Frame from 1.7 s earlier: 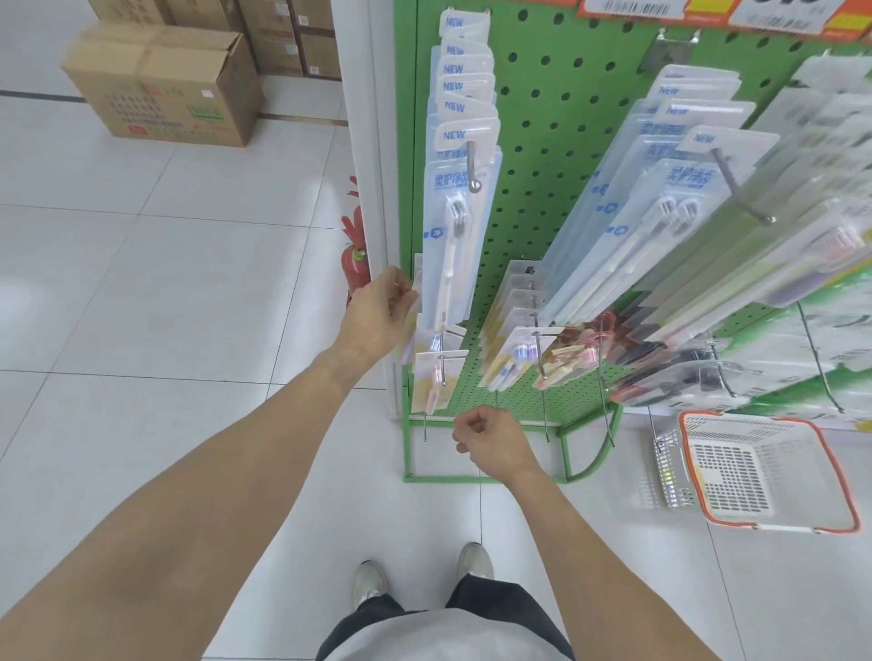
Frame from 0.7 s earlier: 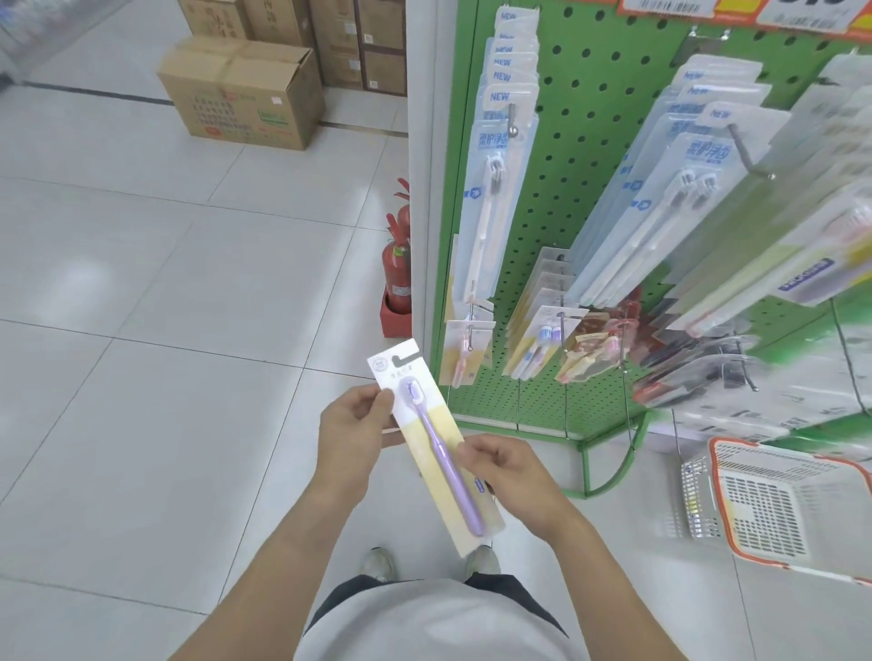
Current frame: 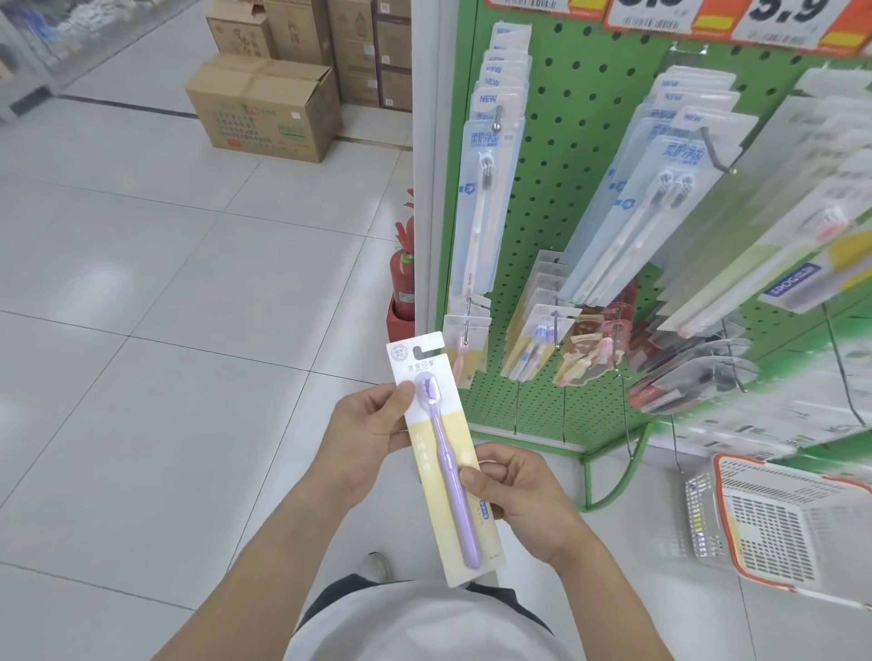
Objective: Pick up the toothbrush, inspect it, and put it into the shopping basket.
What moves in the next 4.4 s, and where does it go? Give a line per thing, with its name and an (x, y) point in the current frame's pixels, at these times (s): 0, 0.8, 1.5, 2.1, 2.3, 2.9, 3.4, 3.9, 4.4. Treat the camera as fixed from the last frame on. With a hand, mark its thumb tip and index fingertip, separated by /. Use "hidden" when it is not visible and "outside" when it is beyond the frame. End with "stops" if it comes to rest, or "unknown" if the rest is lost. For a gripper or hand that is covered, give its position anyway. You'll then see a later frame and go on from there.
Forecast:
purple toothbrush in yellow-white pack: (446, 457) (448, 443) (415, 407) (411, 391) (405, 391) (391, 393) (399, 412) (406, 422) (421, 417)
left hand: (410, 388)/(430, 396) (433, 419)/(440, 409) (402, 397)/(412, 395) (417, 396)/(391, 383) (417, 394)/(389, 377) (397, 414)/(404, 390) (400, 403)/(411, 392) (360, 390)/(370, 382) (377, 397)/(386, 390)
right hand: (458, 473)/(448, 463) (451, 466)/(447, 451) (455, 499)/(437, 466) (445, 473)/(432, 448) (429, 477)/(418, 435) (430, 470)/(442, 441) (430, 498)/(435, 456) (478, 480)/(462, 452) (501, 464)/(477, 439)

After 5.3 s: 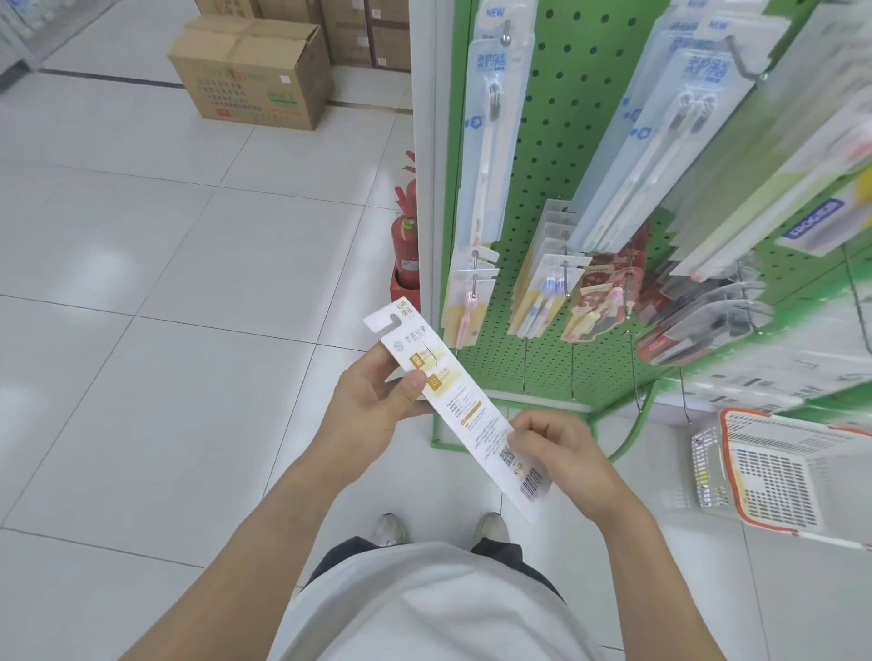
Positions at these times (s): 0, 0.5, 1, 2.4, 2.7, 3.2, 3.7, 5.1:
purple toothbrush in yellow-white pack: (459, 405) (440, 398) (470, 431) outside outside (794, 487) (757, 487) (763, 492)
left hand: (422, 373)/(428, 349) (425, 422)/(434, 399) (477, 497)/(474, 454) outside outside (798, 502)/(799, 506) (772, 509)/(776, 513) (862, 637)/(861, 636)
right hand: (510, 439)/(507, 454) (463, 469)/(462, 466) (478, 549)/(484, 537) outside outside (810, 505)/(809, 507) (777, 518)/(774, 516) outside

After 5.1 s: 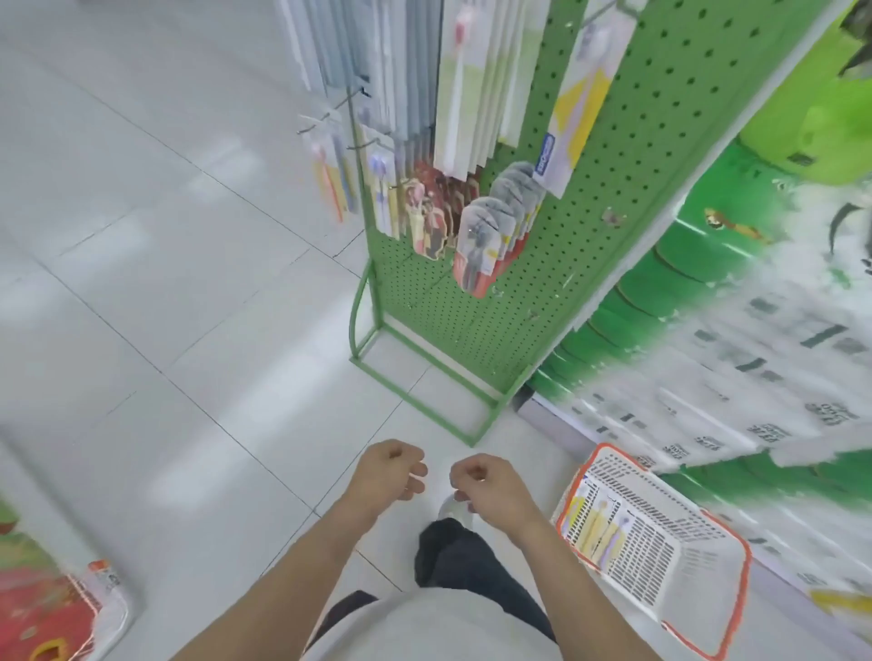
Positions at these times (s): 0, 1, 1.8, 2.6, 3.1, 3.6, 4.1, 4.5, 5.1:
purple toothbrush in yellow-white pack: hidden hidden hidden (290, 89) (232, 134) (203, 178) (211, 188) (235, 207) (247, 190)
left hand: (416, 456)/(422, 463) (261, 157)/(266, 165) (325, 61)/(333, 73) (305, 57)/(306, 63) (233, 76)/(230, 82) (213, 127)/(229, 145) (217, 155)/(229, 161) (237, 178)/(251, 183) (244, 161)/(258, 165)
right hand: (456, 478)/(452, 480) (295, 162)/(321, 154) (314, 119)/(339, 111) (315, 115)/(337, 114) (305, 135)/(308, 122) (215, 154)/(209, 156) (196, 184)/(207, 184) (219, 212)/(228, 213) (225, 240)/(233, 236)

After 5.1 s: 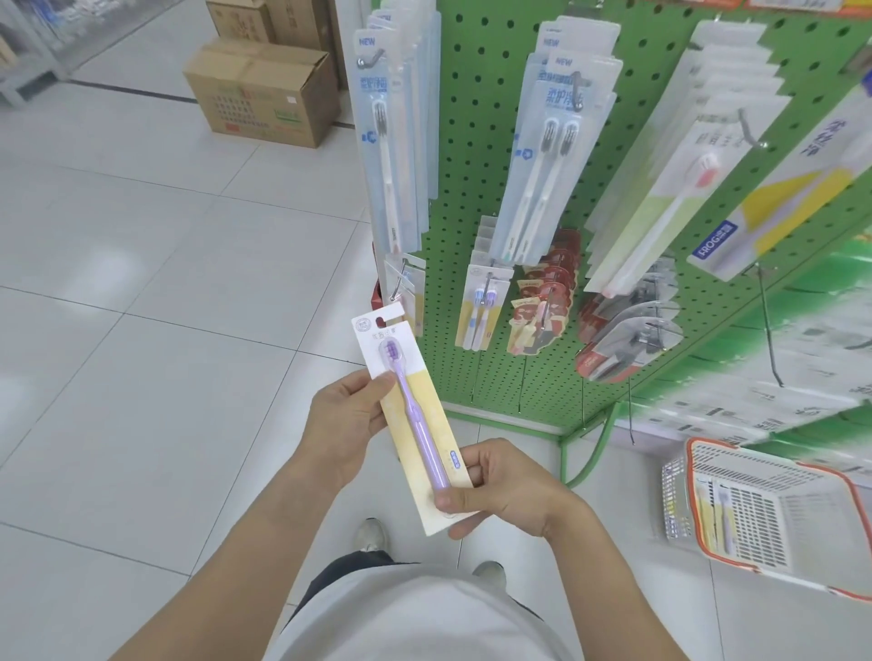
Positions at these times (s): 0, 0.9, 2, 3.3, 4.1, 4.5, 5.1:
purple toothbrush in yellow-white pack: (414, 416) (406, 404) (423, 406) (459, 449) (495, 415) (517, 412) (653, 517)
left hand: (391, 379)/(402, 374) (392, 376)/(405, 376) (415, 385)/(428, 372) (457, 420)/(477, 408) (487, 461)/(501, 438) (507, 493)/(520, 496) (629, 469)/(625, 463)
right hand: (436, 501)/(425, 482) (427, 496)/(411, 467) (439, 410)/(450, 401) (470, 395)/(470, 374) (507, 412)/(506, 385) (530, 436)/(525, 397) (655, 551)/(647, 524)

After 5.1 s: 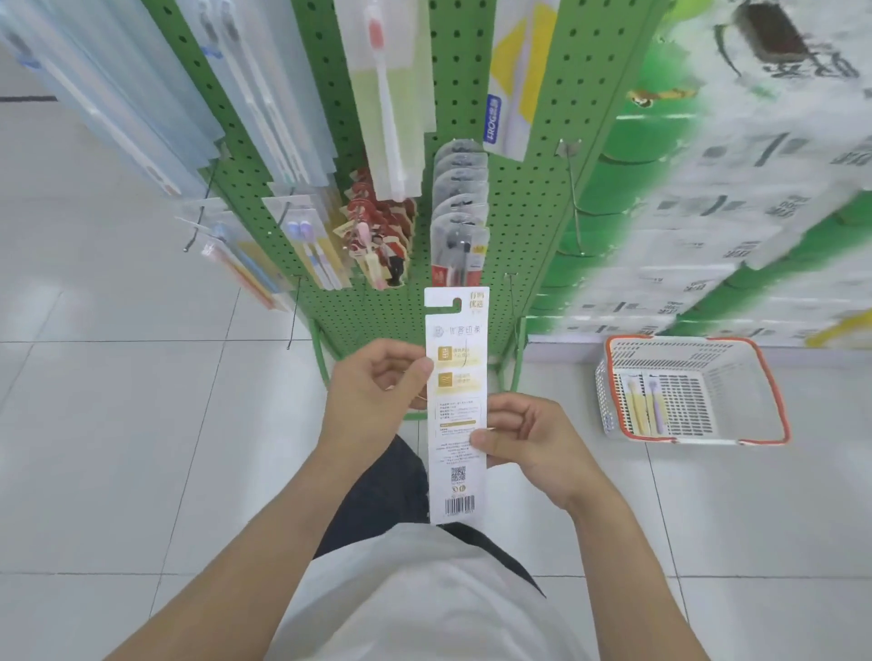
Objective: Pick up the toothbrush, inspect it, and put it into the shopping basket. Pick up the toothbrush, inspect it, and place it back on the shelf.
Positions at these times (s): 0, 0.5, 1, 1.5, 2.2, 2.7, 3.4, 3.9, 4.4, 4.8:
purple toothbrush in yellow-white pack: (456, 405) (632, 430) (816, 414) (732, 402) (686, 420) (697, 415) stops
left hand: (428, 365)/(426, 360) (623, 378)/(637, 380) (856, 393)/(832, 392) (730, 404)/(725, 399) (676, 428)/(682, 429) (766, 421)/(771, 424) (685, 494)/(687, 496) (446, 421)/(451, 425) (282, 303)/(272, 305) (246, 249)/(208, 223)
right hand: (475, 438)/(470, 415) (673, 447)/(646, 435) (841, 422)/(839, 420) (740, 403)/(747, 396) (700, 431)/(703, 419) (780, 439)/(776, 439) (706, 489)/(697, 489) (487, 386)/(484, 385) (352, 294)/(350, 285) (318, 253)/(351, 237)

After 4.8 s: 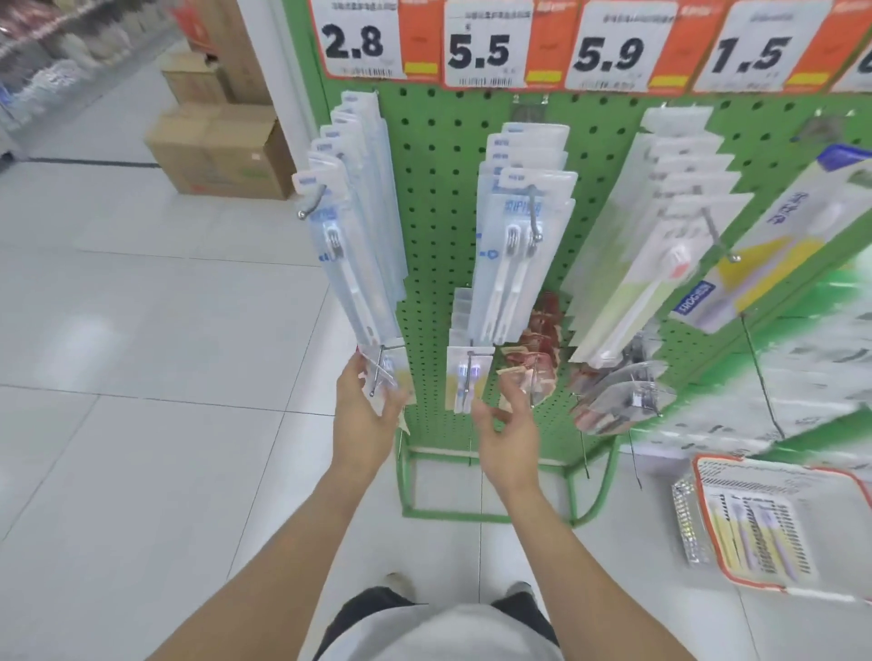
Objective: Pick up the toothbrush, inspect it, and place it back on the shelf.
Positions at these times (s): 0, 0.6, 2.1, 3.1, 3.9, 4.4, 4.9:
twin toothbrush pack, yellow-white card: (467, 379) (465, 382) (459, 487) (441, 452) (441, 434) (440, 433) (471, 432)
left hand: (403, 390)/(363, 357) (403, 369)/(363, 338) (446, 435)/(450, 432) (422, 435)/(437, 425) (441, 446)/(448, 432) (447, 443)/(450, 434) (436, 423)/(451, 429)
right hand: (476, 400)/(500, 379) (473, 381)/(474, 383) (477, 430)/(472, 432) (467, 528)/(466, 509) (475, 526)/(474, 495) (475, 516)/(473, 464) (486, 498)/(460, 442)

